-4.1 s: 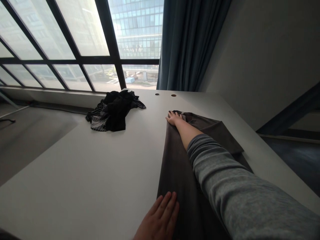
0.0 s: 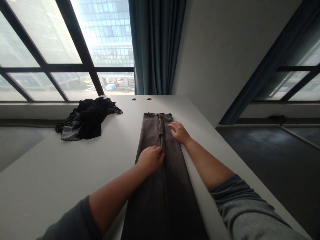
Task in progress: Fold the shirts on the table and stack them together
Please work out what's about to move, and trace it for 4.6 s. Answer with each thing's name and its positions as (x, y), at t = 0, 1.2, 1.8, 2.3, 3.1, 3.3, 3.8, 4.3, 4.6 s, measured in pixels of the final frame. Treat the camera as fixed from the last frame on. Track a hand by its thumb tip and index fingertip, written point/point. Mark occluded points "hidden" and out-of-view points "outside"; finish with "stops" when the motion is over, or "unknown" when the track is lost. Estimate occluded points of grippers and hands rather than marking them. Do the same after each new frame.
left hand: (163, 155)/(163, 155) (163, 130)/(164, 131) (159, 133)/(159, 135) (162, 134)/(160, 136) (169, 140)/(163, 132) (169, 140)/(163, 132) (168, 138)/(161, 131) (164, 136)/(158, 130) (165, 137)/(160, 131)
right hand: (172, 132)/(167, 128) (164, 117)/(163, 119) (162, 118)/(161, 117) (162, 117)/(163, 115) (163, 120)/(164, 116) (161, 119)/(164, 115) (160, 117)/(163, 114) (159, 116)/(160, 115) (158, 115)/(160, 116)

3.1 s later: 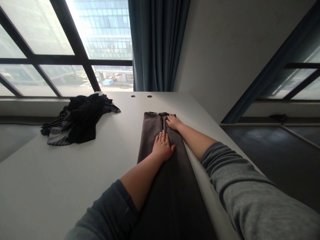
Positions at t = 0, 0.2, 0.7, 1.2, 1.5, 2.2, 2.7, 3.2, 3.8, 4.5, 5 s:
gray-brown shirt: (169, 168) (169, 168) (168, 167) (171, 166) (170, 166) (167, 175) (169, 180) (170, 189) (170, 192) (164, 183) (165, 183)
left hand: (175, 145)/(167, 135) (175, 145)/(167, 135) (173, 142)/(164, 134) (169, 140)/(161, 132) (170, 141)/(163, 133) (169, 151)/(166, 141) outside/(164, 222) outside outside outside outside
right hand: (166, 120)/(167, 116) (164, 119)/(167, 115) (162, 117)/(166, 114) (161, 116)/(162, 115) (160, 115)/(162, 116) (189, 237)/(177, 204) outside outside outside (163, 204)/(162, 193) (161, 195)/(161, 194)

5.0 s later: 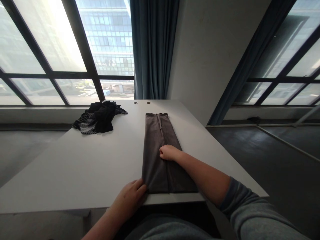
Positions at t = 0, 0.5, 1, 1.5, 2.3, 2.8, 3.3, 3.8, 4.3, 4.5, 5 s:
gray-brown shirt: (162, 144) (157, 143) (159, 146) (160, 145) (160, 147) (157, 145) (156, 145) (156, 145) (164, 146) stops
left hand: (144, 191)/(146, 193) (146, 187)/(149, 185) (150, 177)/(149, 176) (146, 175)/(144, 176) (152, 173)/(153, 158) (143, 163)/(142, 161) (140, 160)/(141, 164) (146, 161)/(149, 155) (156, 168)/(159, 161) (171, 174)/(175, 172) (168, 175)/(167, 175)

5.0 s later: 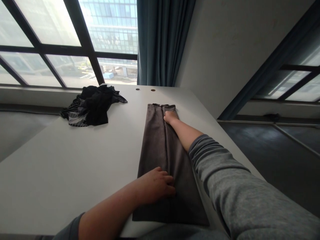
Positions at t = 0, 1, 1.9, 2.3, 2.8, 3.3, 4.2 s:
gray-brown shirt: (167, 148) (167, 148) (167, 148) (168, 148) (166, 149) (171, 154) (170, 160)
left hand: (172, 198)/(171, 196) (177, 221)/(173, 217) (180, 202)/(179, 176) (177, 192)/(177, 170) (164, 174)/(166, 159) (141, 217)/(152, 202) (131, 216)/(142, 212)
right hand: (164, 116)/(165, 115) (164, 122)/(166, 122) (159, 115)/(160, 109) (162, 112)/(162, 106) (183, 194)/(174, 175) (201, 230)/(187, 210) (209, 223)/(196, 219)

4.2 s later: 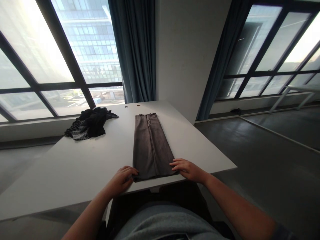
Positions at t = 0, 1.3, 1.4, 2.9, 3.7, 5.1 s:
gray-brown shirt: (151, 141) (152, 142) (152, 141) (150, 136) (150, 134) (153, 151)
left hand: (131, 178)/(138, 175) (133, 181)/(138, 178) (133, 171)/(136, 170) (135, 141)/(133, 141) (137, 155)/(138, 156) (135, 121)/(132, 119)
right hand: (179, 172)/(172, 172) (181, 171)/(176, 170) (179, 162)/(175, 161) (165, 137)/(163, 135) (169, 149)/(166, 150) (155, 120)/(155, 121)

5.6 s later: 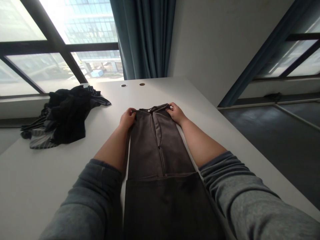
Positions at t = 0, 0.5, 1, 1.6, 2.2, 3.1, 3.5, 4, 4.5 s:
gray-brown shirt: (162, 168) (162, 166) (163, 170) (164, 184) (163, 179) (162, 175) (163, 175) (162, 173) (163, 176)
left hand: (135, 113)/(136, 111) (138, 111)/(136, 105) (131, 114)/(129, 110) (127, 142)/(128, 138) (132, 166)/(135, 164) (155, 151)/(157, 138) (143, 140)/(144, 132) (136, 140)/(133, 136) (135, 141)/(128, 127)
right hand: (164, 108)/(166, 107) (165, 107)/(165, 101) (174, 109)/(175, 102) (186, 137)/(184, 134) (190, 156)/(182, 159) (164, 145)/(160, 133) (169, 140)/(168, 129) (174, 137)/(174, 129) (177, 142)/(180, 121)

